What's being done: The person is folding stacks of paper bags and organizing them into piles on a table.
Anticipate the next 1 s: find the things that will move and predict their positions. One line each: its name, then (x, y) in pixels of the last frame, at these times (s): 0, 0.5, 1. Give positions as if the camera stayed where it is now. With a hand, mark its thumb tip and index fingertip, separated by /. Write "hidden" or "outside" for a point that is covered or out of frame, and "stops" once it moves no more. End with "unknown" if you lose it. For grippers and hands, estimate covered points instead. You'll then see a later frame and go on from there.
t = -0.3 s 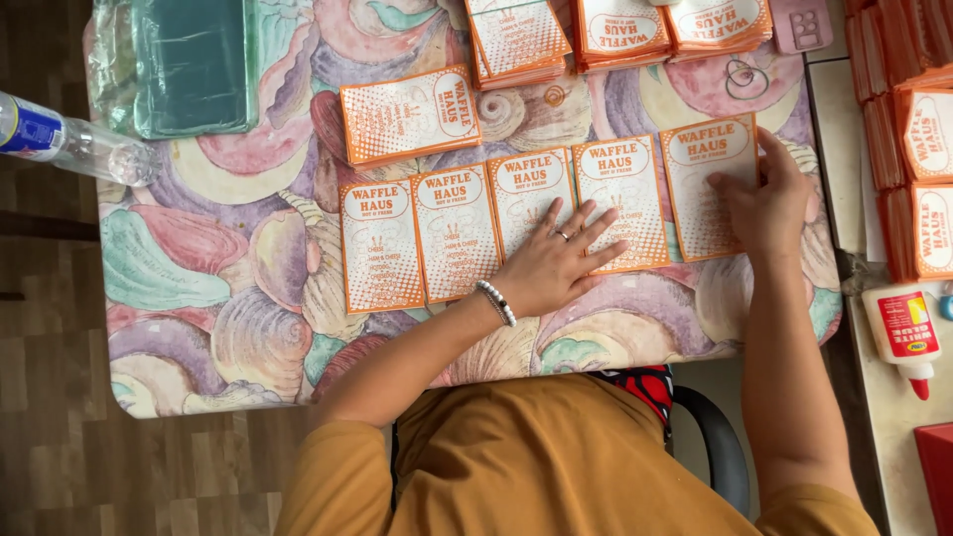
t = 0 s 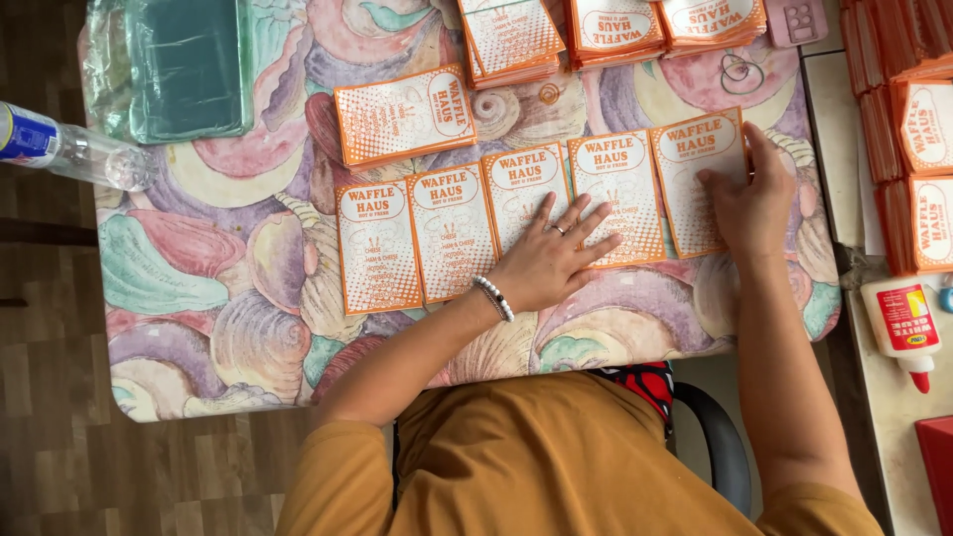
left hand: (595, 274)/(620, 238) (435, 331)/(412, 244) (427, 315)/(423, 250)
right hand: (706, 175)/(749, 126) (611, 294)/(636, 206) (528, 302)/(523, 244)

